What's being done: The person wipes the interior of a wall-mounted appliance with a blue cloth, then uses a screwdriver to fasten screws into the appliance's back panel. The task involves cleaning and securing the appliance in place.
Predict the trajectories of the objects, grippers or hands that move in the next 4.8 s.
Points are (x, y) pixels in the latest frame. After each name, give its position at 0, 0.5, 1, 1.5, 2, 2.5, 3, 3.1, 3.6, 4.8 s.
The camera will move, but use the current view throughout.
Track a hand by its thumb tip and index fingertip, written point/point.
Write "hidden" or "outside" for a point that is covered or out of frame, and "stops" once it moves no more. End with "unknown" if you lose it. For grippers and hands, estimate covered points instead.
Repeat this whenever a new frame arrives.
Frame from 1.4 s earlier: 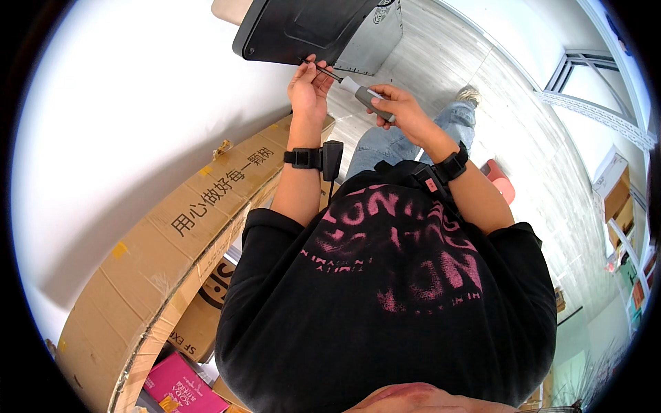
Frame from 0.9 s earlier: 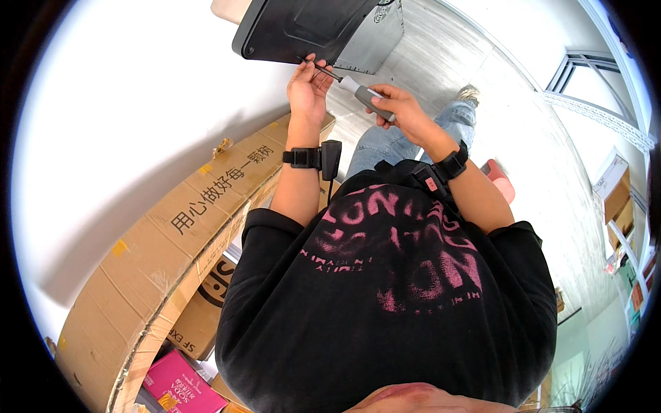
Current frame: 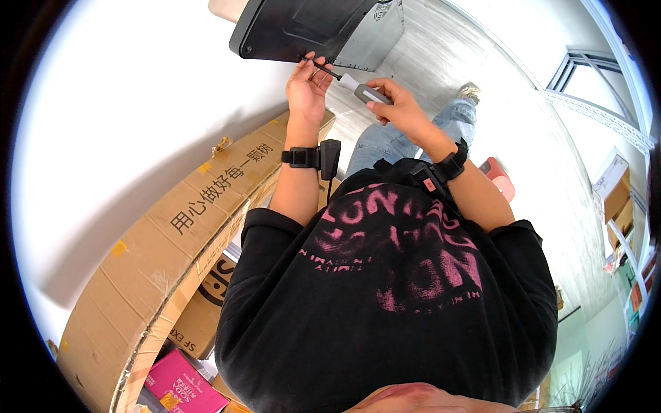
grey-handled screwdriver: (357, 89) (355, 90) (358, 91) (397, 90) (529, 63) (593, 41) (594, 35) (594, 34) (508, 11) (378, 93)
small metal screw: hidden hidden (300, 56) (330, 48) outside hidden hidden hidden hidden hidden
left hand: (308, 63)/(311, 55) (310, 60)/(310, 54) (311, 60)/(311, 53) (324, 50)/(335, 44) outside unknown
right hand: (368, 105)/(366, 87) (364, 106)/(364, 88) (367, 111)/(365, 90) (409, 112)/(402, 90) (536, 87)/(531, 66) (600, 59)/(593, 46) (602, 52)/(594, 38) (603, 51)/(594, 38) (526, 22)/(511, 15) (391, 95)/(386, 94)

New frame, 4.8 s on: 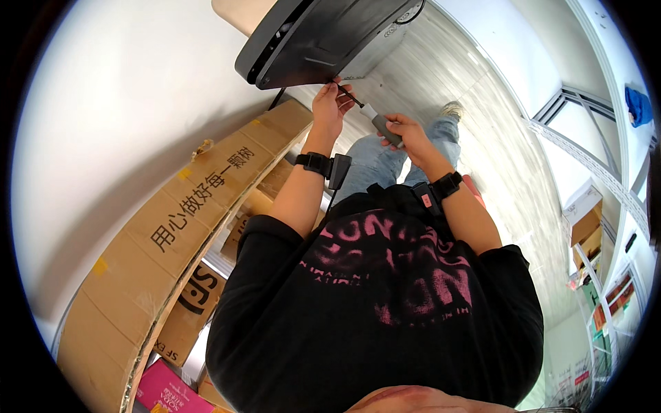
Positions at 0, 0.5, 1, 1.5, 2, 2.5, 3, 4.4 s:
grey-handled screwdriver: (375, 118) (374, 115) (371, 115) (369, 117) (369, 116) (369, 114) (373, 115) (577, 100)
small metal screw: hidden hidden hidden hidden hidden hidden (325, 77) (582, 34)
left hand: (333, 84)/(340, 80) (333, 83)/(339, 79) (333, 81)/(336, 78) (334, 82)/(336, 79) (332, 84)/(335, 79) (327, 83)/(334, 78) (324, 81)/(335, 78) (584, 29)/(581, 31)
right hand: (388, 122)/(382, 119) (383, 125)/(382, 115) (384, 124)/(380, 118) (382, 126)/(375, 119) (381, 124)/(375, 117) (378, 130)/(376, 116) (381, 132)/(379, 117) (578, 117)/(574, 100)

